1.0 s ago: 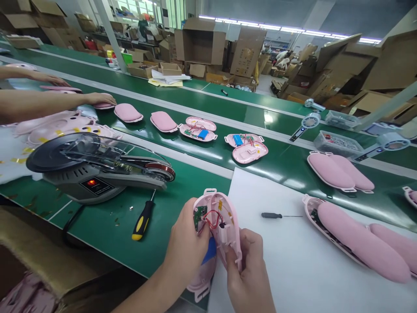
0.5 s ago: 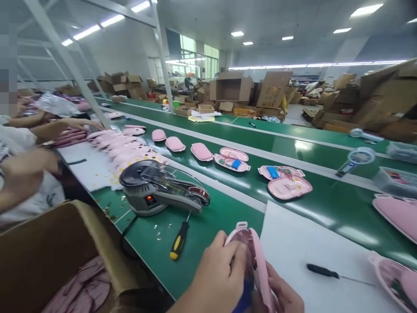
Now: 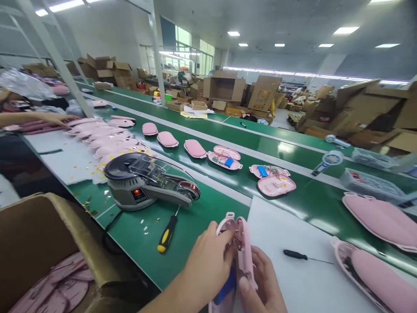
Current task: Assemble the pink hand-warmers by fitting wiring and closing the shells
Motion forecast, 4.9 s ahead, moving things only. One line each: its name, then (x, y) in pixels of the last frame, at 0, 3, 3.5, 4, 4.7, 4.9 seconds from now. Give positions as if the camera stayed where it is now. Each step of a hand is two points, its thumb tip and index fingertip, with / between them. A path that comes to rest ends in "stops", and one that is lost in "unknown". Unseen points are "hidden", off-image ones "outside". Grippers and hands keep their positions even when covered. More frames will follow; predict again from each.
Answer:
pink hand-warmer: (235, 263) (240, 258) (251, 257) (262, 256) (247, 299) (245, 292)
left hand: (230, 242)/(238, 242) (240, 264)/(239, 215) unknown

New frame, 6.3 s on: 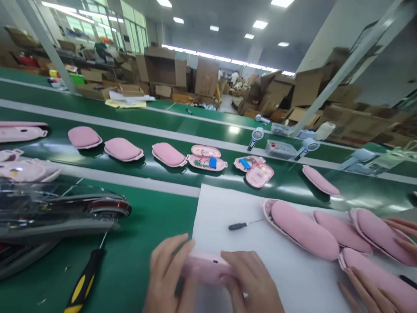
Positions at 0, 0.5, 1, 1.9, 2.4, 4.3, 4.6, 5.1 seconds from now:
pink hand-warmer: (207, 265) (233, 156) (258, 168) stops
pink hand-warmer: (207, 159) (207, 159) (212, 153) (180, 280) (186, 284) (189, 278) (187, 289) (183, 289)
small black screwdriver: (240, 225) (240, 225) (240, 225) (240, 225) (240, 225) (240, 225) (242, 225) (222, 281)
left hand: (187, 261)/(195, 244) (191, 201)/(195, 203) (212, 148)/(209, 149) (174, 253)/(173, 238) (177, 267)/(180, 226) (180, 265)/(177, 231) (178, 266)/(179, 234) (181, 265)/(183, 236)
right hand: (232, 266)/(222, 254) (235, 141)/(236, 139) (214, 155)/(216, 151) (205, 270)/(207, 236) (226, 277)/(217, 243) (218, 272)/(204, 256) (240, 234)/(235, 227) (214, 282)/(217, 277)

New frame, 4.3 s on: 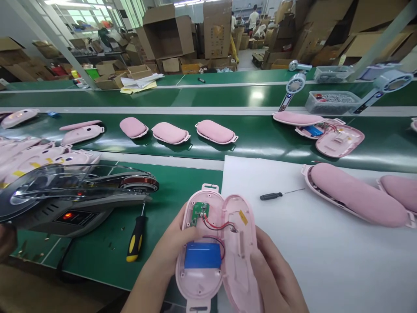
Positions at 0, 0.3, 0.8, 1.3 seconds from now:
small black screwdriver: (275, 195) (274, 196) (255, 254) (234, 240)
left hand: (208, 234)/(202, 203) (206, 235)/(205, 206) (210, 234)/(209, 207) (212, 236)/(209, 208)
right hand: (251, 246)/(233, 227) (272, 205)/(266, 198) (247, 254)/(250, 251) (228, 242)/(228, 240)

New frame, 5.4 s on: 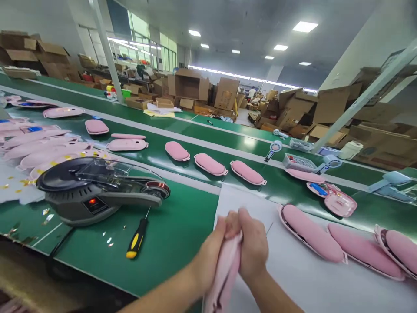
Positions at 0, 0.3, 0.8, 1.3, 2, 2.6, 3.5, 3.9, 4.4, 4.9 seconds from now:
pink hand-warmer: (225, 270) (223, 274) (212, 260) (222, 252) (216, 238) (214, 224) (216, 228) (218, 228) (224, 223) (224, 224)
left hand: (222, 216)/(250, 234) (228, 226)/(238, 266) unknown
right hand: (244, 211)/(231, 247) (259, 215)/(239, 230) (237, 248)/(223, 261) (230, 237)/(226, 261) (232, 244)/(229, 231) (232, 232)/(224, 223) (231, 236)/(234, 220) (236, 238)/(233, 228) (236, 230)/(233, 222) (236, 232)/(232, 224)

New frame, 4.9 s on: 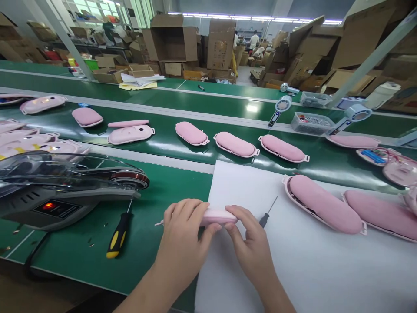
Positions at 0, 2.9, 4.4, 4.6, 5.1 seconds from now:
pink hand-warmer: (210, 217) (272, 134) stops
pink shell with battery and circuit board: (192, 138) (181, 218) (173, 245) (175, 245) (176, 247)
pink padded lid with wires: (192, 133) (205, 219) (227, 219) stops
left hand: (211, 221)/(209, 209) (181, 204)/(196, 189) (174, 204)/(204, 214) (175, 204)/(205, 217) (174, 205)/(204, 220)
right hand: (229, 221)/(224, 210) (205, 223)/(205, 204) (224, 232)/(213, 216) (218, 233)/(203, 229) (229, 238)/(199, 236)

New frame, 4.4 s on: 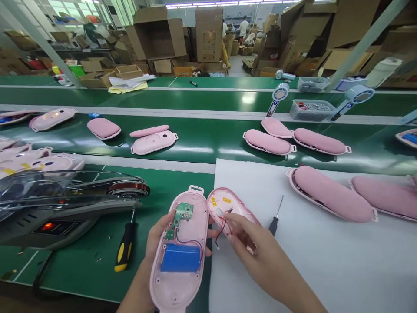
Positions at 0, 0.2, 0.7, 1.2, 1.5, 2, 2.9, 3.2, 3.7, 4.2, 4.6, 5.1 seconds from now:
pink shell with battery and circuit board: (181, 250) (182, 251) (179, 254) (178, 254) (179, 252) (186, 250) (181, 253) (181, 251) (183, 246) (189, 247) (187, 250) (188, 250)
pink padded lid with wires: (233, 217) (232, 215) (230, 219) (232, 223) (234, 223) (236, 224) (224, 230) (220, 230) (219, 227) (225, 232) (225, 237) (223, 241)
left hand: (177, 212)/(209, 219) (178, 212)/(210, 221) (177, 213)/(210, 225) (178, 212)/(210, 218) (178, 210)/(213, 219) (176, 215)/(215, 219) (186, 244)/(201, 203) (189, 250)/(199, 203) (192, 248)/(199, 201) (196, 232)/(202, 200) (192, 227)/(203, 200) unknown
right hand: (232, 234)/(218, 219) (226, 236)/(210, 234) (238, 240)/(206, 241) (250, 236)/(230, 241) (253, 238)/(227, 247) (238, 231)/(230, 251) (204, 234)/(202, 242) (205, 232)/(204, 238) (209, 231)/(206, 236) (213, 221)/(206, 230) (210, 225)/(210, 228) (208, 229)/(216, 236)

